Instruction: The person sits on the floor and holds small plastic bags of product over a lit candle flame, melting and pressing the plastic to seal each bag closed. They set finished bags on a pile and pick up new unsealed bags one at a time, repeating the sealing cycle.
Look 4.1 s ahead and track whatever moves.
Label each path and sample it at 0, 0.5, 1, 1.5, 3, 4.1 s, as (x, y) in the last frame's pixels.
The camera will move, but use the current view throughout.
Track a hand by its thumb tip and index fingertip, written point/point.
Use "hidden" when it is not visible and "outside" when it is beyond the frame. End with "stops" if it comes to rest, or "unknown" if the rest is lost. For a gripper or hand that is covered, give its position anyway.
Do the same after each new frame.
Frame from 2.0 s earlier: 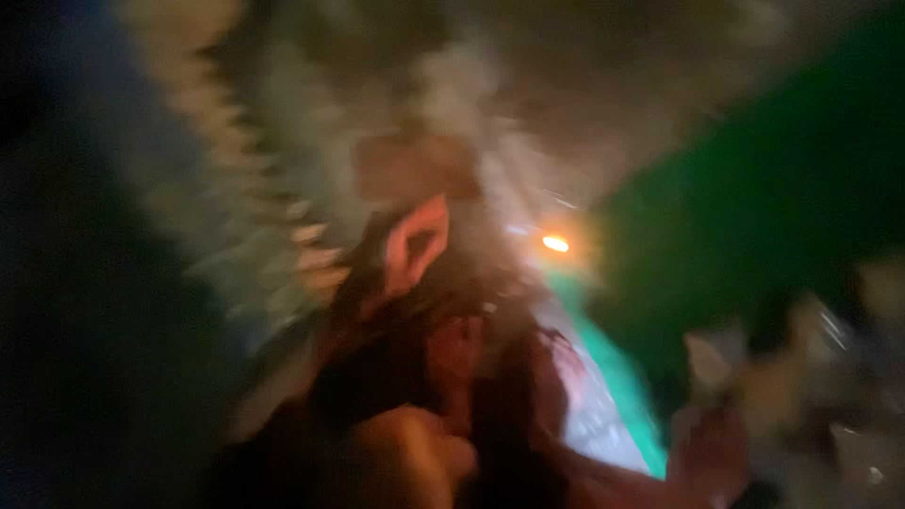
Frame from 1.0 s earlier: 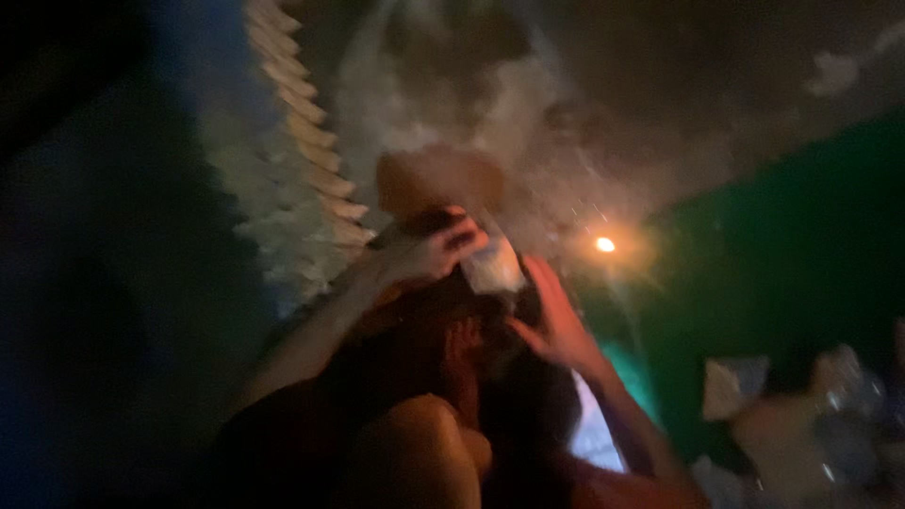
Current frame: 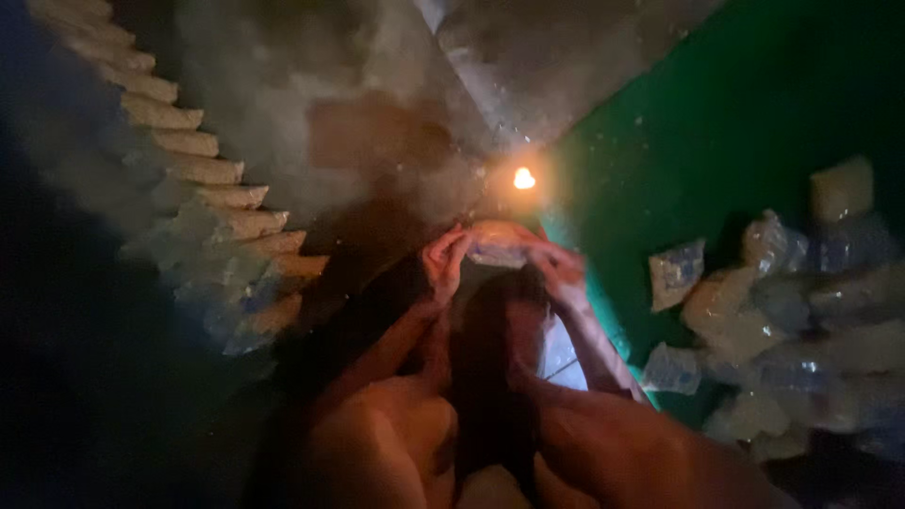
small plastic bag of grain: (498, 243) (505, 253) (522, 260) (532, 260) (526, 208) (548, 207)
left hand: (468, 233)/(474, 227) (475, 243)/(479, 240) (519, 277)/(527, 240) (533, 267)/(530, 237) (508, 194)/(523, 185) (538, 173)/(549, 178)
right hand: (532, 250)/(523, 241) (541, 249)/(531, 245) (532, 272)/(536, 237) (535, 246)/(532, 232) (533, 161)/(529, 161) (576, 166)/(568, 165)

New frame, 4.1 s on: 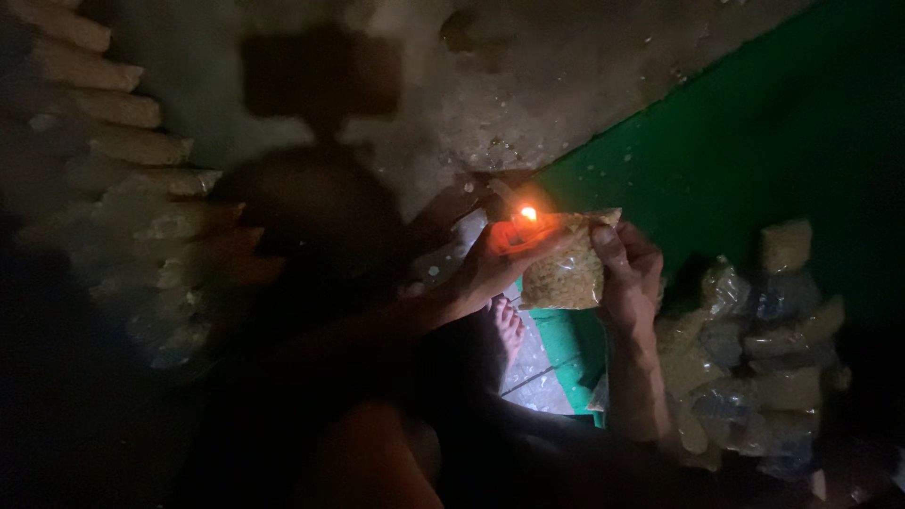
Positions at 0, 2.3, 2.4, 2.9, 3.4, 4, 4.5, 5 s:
small plastic bag of grain: hidden hidden (406, 354) (477, 293) (473, 277) (485, 278) (504, 288) (525, 296)
right hand: (603, 233)/(591, 226) (394, 379)/(412, 304) (393, 379)/(407, 306) (492, 326)/(492, 274) (507, 297)/(504, 280) (523, 284)/(511, 280) (515, 302)/(523, 262) (540, 293)/(532, 270)

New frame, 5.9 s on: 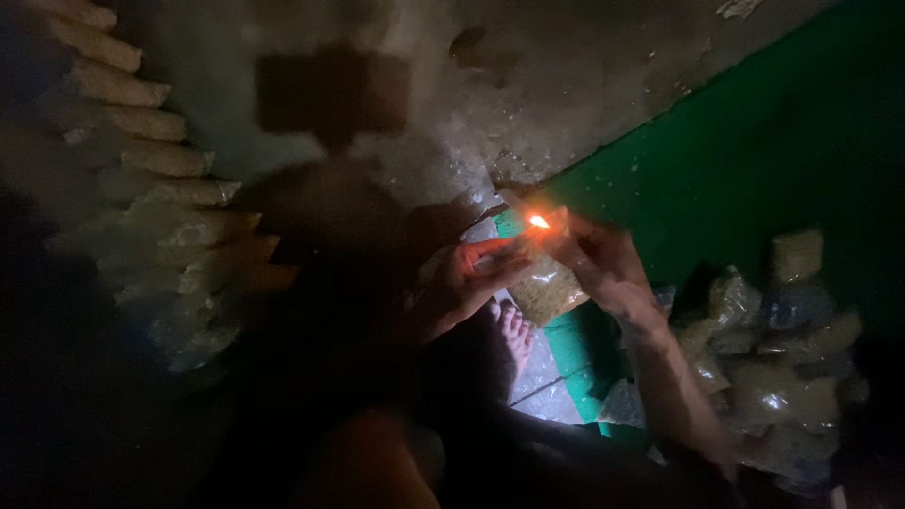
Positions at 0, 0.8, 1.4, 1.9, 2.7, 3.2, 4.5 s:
small plastic bag of grain: (546, 280) (552, 266) (559, 271) (569, 276) hidden hidden hidden
small plastic bag of grain: (264, 279) (264, 279) (264, 279) (264, 279) (264, 279) (343, 270) (484, 285)
left hand: (526, 266)/(533, 252) (536, 246)/(549, 241) (549, 244)/(558, 242) (562, 242)/(567, 240) (407, 285)/(402, 265) (402, 272)/(388, 251) (460, 272)/(462, 259)
right hand: (559, 245)/(545, 228) (571, 233)/(560, 207) (592, 245)/(582, 219) (605, 251)/(591, 224) (469, 320)/(465, 312) (431, 320)/(426, 268) (517, 276)/(503, 272)

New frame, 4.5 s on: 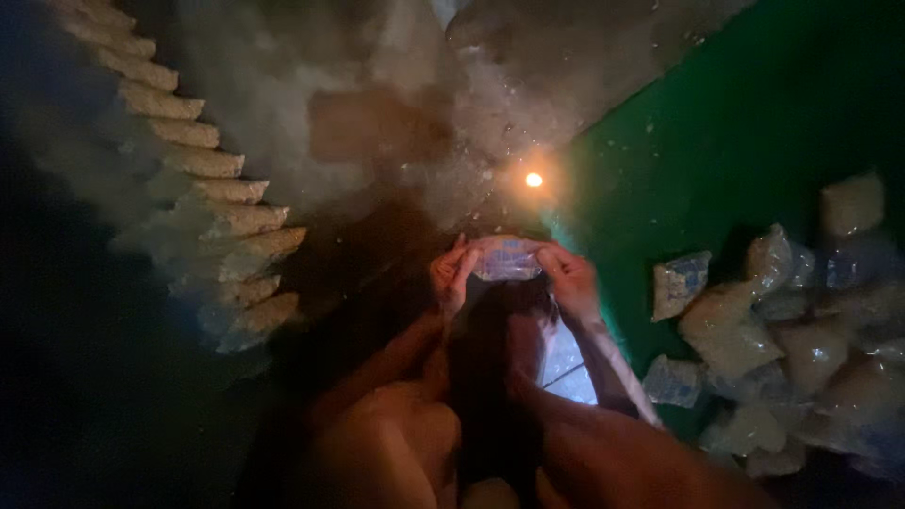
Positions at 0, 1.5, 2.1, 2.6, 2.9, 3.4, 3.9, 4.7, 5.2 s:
small plastic bag of grain: (505, 259) (572, 270) (585, 264) (593, 261) (599, 258) (606, 259) (613, 264) (595, 378) hidden
small plastic bag of grain with blue print: (266, 247) (266, 247) (266, 247) (266, 247) (266, 247) (266, 247) (266, 247) (222, 289) (194, 316)
left hand: (485, 252)/(486, 240) (553, 267)/(561, 247) (570, 263)/(576, 240) (574, 243)/(584, 229) (581, 237)/(589, 228) (595, 236)/(593, 239) (606, 229)/(617, 226) (556, 335)/(561, 313) (271, 289)/(224, 267)
right hand: (544, 254)/(530, 251) (587, 235)/(555, 212) (595, 225)/(584, 214) (610, 217)/(601, 211) (618, 215)/(606, 202) (638, 221)/(625, 214) (657, 231)/(641, 212) (637, 375)/(636, 367) (592, 317)/(596, 306)

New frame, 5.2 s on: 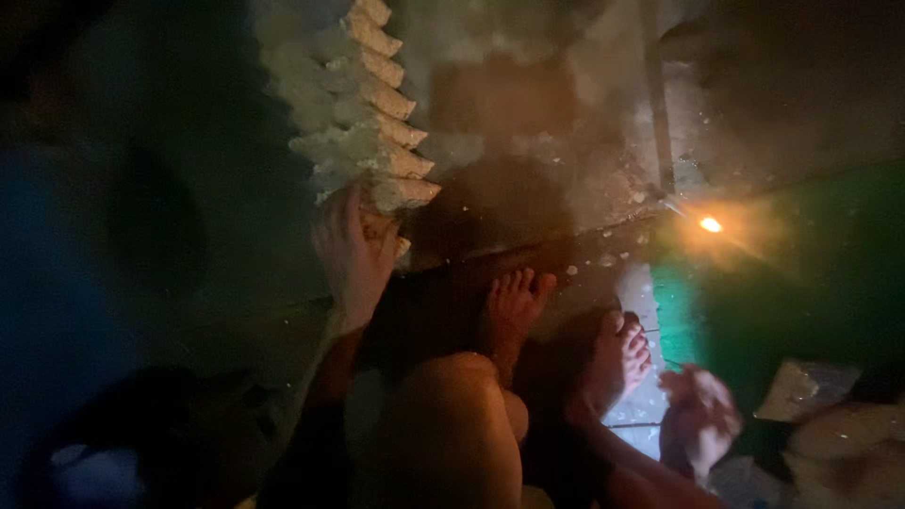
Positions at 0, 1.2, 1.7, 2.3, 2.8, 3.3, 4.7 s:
small plastic bag of grain with blue print: (373, 222) (639, 282) (624, 293) (642, 317) (647, 324) (683, 319) (739, 317)
left hand: (399, 225)/(373, 193) (604, 276)/(621, 255) (594, 276)/(602, 272) (630, 326)/(652, 296) (644, 330)/(649, 298) (684, 323)/(689, 310) (702, 291)/(717, 287)
right hand: (675, 373)/(684, 365) (636, 324)/(670, 257) (656, 312)/(644, 308) (641, 328)/(660, 288) (660, 319)/(660, 289) (689, 305)/(687, 283) (772, 293)/(761, 267)

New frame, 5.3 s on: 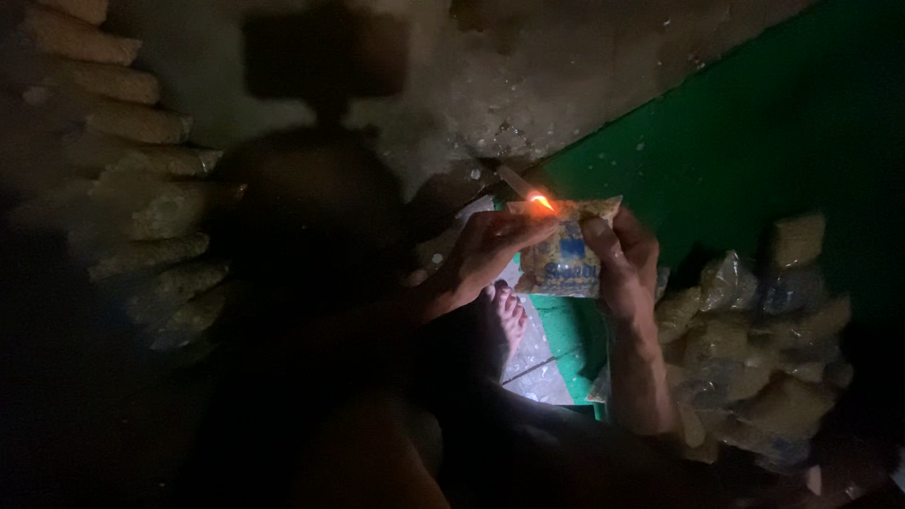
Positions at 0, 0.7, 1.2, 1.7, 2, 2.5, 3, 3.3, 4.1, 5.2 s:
small plastic bag of grain with blue print: (566, 250) (578, 257) (580, 275) hidden hidden hidden hidden hidden hidden hidden
small plastic bag of grain with blue print: hidden hidden hidden hidden hidden (234, 192) (475, 239) (477, 253) (468, 259) (526, 263)
left hand: (543, 225)/(551, 222) (564, 219)/(580, 227) (566, 240)/(574, 239) (271, 212)/(231, 177) (156, 186)/(113, 157) (262, 249)/(257, 229) (458, 257)/(463, 212) (455, 248)/(463, 227) (467, 283)/(462, 247) (510, 249)/(527, 239)
right hand: (593, 226)/(582, 201) (611, 235)/(602, 204) (606, 277)/(597, 259) (564, 300)/(565, 282) (506, 272)/(504, 249) (409, 288)/(397, 235) (478, 269)/(480, 205) (507, 265)/(500, 244) (505, 242)/(495, 239) (520, 231)/(526, 222)

